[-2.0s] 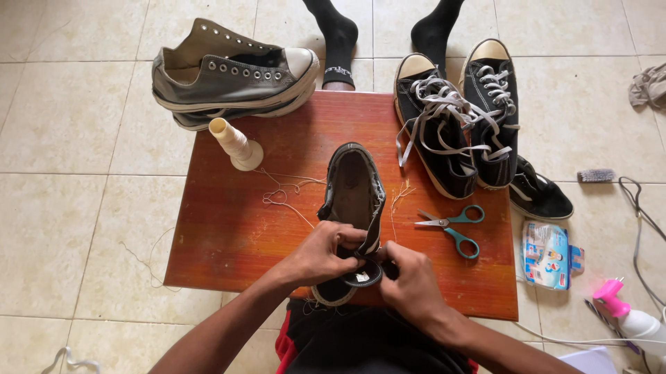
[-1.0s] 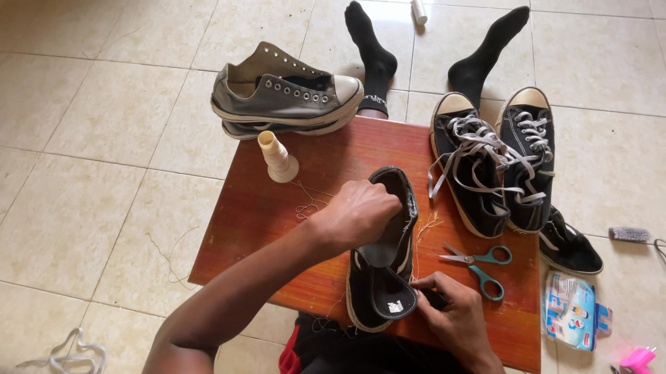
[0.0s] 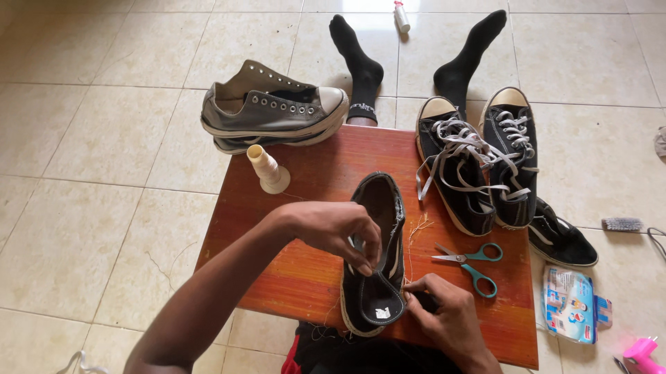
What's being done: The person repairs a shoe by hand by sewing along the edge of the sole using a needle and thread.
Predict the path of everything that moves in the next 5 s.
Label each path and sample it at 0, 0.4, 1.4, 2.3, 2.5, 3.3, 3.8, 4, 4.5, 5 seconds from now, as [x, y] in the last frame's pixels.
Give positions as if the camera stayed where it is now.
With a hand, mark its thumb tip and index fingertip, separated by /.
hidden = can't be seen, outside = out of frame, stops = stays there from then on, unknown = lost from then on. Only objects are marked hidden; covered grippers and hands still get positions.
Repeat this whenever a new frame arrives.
black sneaker with white side stripe: [375, 256] [372, 255] [368, 268] [362, 266] stops
sewing awl with black handle: [425, 301] [416, 304] [425, 304] [415, 309] [415, 311] [419, 313] [445, 318] [450, 311] [425, 310] [447, 317]
strand of cream thread: [410, 255] [410, 253] [419, 257] [418, 256] [419, 257] [417, 274] [412, 290] [411, 293] [410, 289] [409, 298]
left hand: [368, 275]/[370, 270] [366, 252]/[372, 253] [368, 275]/[362, 269] [358, 276]/[357, 273] [353, 276]/[350, 267] [355, 274]/[360, 279] [355, 269]/[357, 269] [364, 271]/[354, 271] [366, 273]/[349, 273] [362, 275]/[344, 270]
right hand: [406, 295]/[406, 293] [404, 297]/[406, 290] [404, 298]/[407, 301] [398, 298]/[398, 297] [397, 304]/[397, 301] [394, 311]/[421, 311] [417, 324]/[443, 315] [415, 312]/[435, 306] [401, 304]/[407, 300] [422, 312]/[434, 328]

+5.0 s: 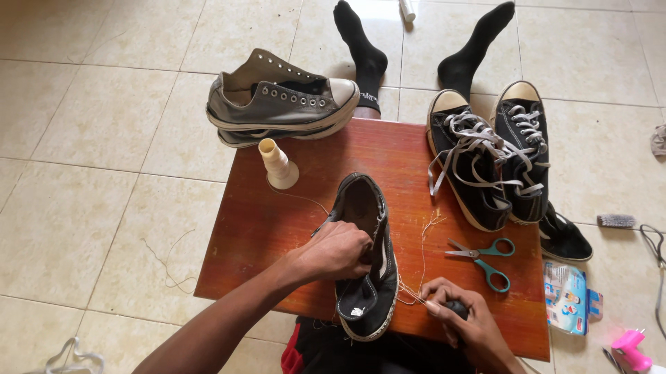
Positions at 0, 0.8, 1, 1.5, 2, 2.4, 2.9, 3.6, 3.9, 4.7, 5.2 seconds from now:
sewing awl with black handle: [454, 310] [449, 308] [441, 302] [425, 314] [420, 309] [486, 277] [479, 176] [420, 285] [432, 286] [456, 296] [446, 300]
strand of cream thread: [415, 291] [414, 293] [415, 293] [418, 286] [419, 276] [423, 279] [411, 253] [396, 236] [398, 242] [427, 279] [403, 269]
left hand: [368, 267]/[351, 262] [361, 272]/[343, 256] [360, 271]/[336, 258] [357, 271]/[335, 257] [356, 268]/[334, 255] [359, 270]/[337, 260] [362, 270]/[338, 262] [361, 268]/[349, 268] [361, 268]/[345, 268] [376, 264]/[348, 261] [328, 225]/[325, 237]
right hand: [429, 305]/[440, 320] [416, 308]/[420, 309] [424, 303]/[422, 302] [400, 303]/[402, 296] [399, 306]/[406, 302] [471, 273]/[465, 273] [452, 153]/[451, 141] [392, 284]/[388, 270] [405, 284]/[409, 288] [429, 297]/[434, 305] [416, 298]/[422, 307]

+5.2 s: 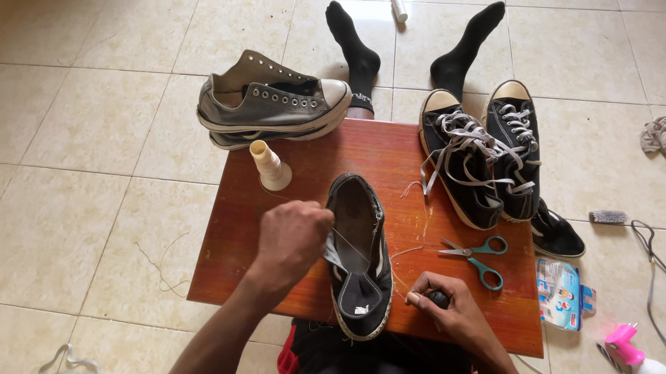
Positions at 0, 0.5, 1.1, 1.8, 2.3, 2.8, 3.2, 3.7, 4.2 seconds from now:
sewing awl with black handle: [437, 298] [437, 297] [437, 296] [435, 296] [438, 296] [431, 324] [427, 321] [417, 323] [417, 323]
strand of cream thread: [394, 268] [391, 267] [396, 263] [396, 260] [401, 261] [417, 265] [422, 262] stops
left hand: [319, 225]/[316, 237] [290, 224]/[289, 184] [357, 257]/[351, 258] [356, 262]/[347, 262] [357, 261]/[346, 259] [396, 278]/[375, 272] [382, 275]/[363, 282] [376, 272]/[354, 280] [375, 273]/[358, 279]
right hand: [407, 297]/[414, 305] [410, 292]/[408, 300] [411, 292]/[407, 300] [408, 292]/[407, 299] [409, 291]/[408, 297] [403, 311]/[406, 320] [413, 320]/[405, 287] [398, 321]/[393, 302] [398, 319]/[393, 304]

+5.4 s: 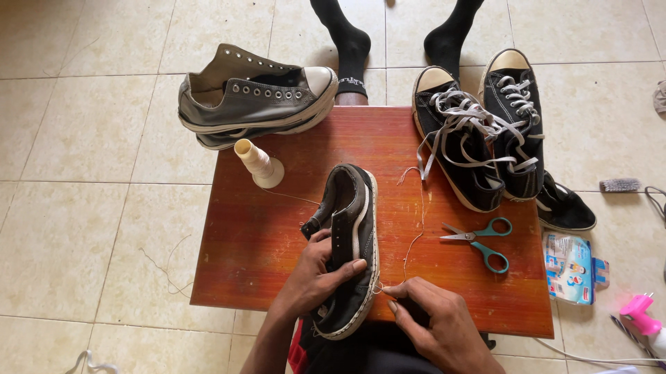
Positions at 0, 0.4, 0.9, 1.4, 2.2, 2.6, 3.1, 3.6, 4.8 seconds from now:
black sneaker with white side stripe: [347, 251] [347, 251] [358, 251] [352, 252] [356, 244] [363, 241] [366, 239] [364, 242] [360, 244]
sewing awl with black handle: [412, 310] [412, 309] [415, 302] [410, 288] [414, 274] [420, 269] [421, 268] [420, 269] [416, 272]
strand of cream thread: [407, 257] [407, 257] [407, 257] [407, 257] [393, 245] [399, 241] [407, 238] [402, 240] [396, 244]
left hand: [364, 263]/[346, 270] [366, 262]/[345, 273] [391, 268]/[379, 266] [385, 264]/[378, 269] [365, 235]/[361, 230] [365, 232]/[372, 212] [365, 225]/[369, 218] [355, 209]/[357, 213] [360, 228]/[353, 228]
right hand: [391, 305]/[388, 298] [392, 303]/[388, 297] [401, 300]/[396, 296] [393, 290]/[393, 290] [398, 276]/[399, 273] [402, 271]/[404, 271] [402, 269]/[407, 272] [402, 270]/[404, 271] [396, 272]/[398, 273]

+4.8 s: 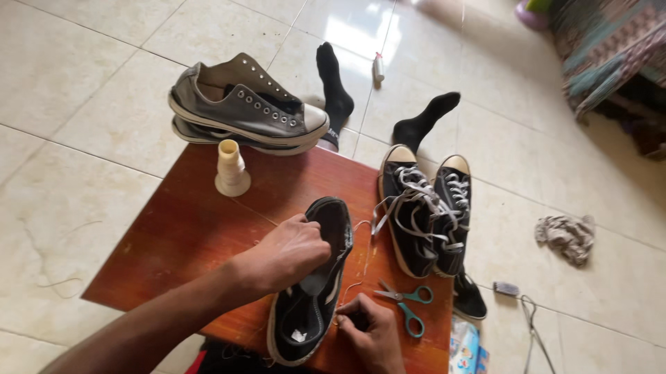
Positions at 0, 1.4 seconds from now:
black sneaker with white side stripe: [311, 283] [328, 278]
strand of cream thread: [352, 287] [373, 283]
left hand: [314, 267]/[307, 265] [317, 286]/[310, 282]
right hand: [338, 317]/[340, 319] [349, 321]/[353, 322]

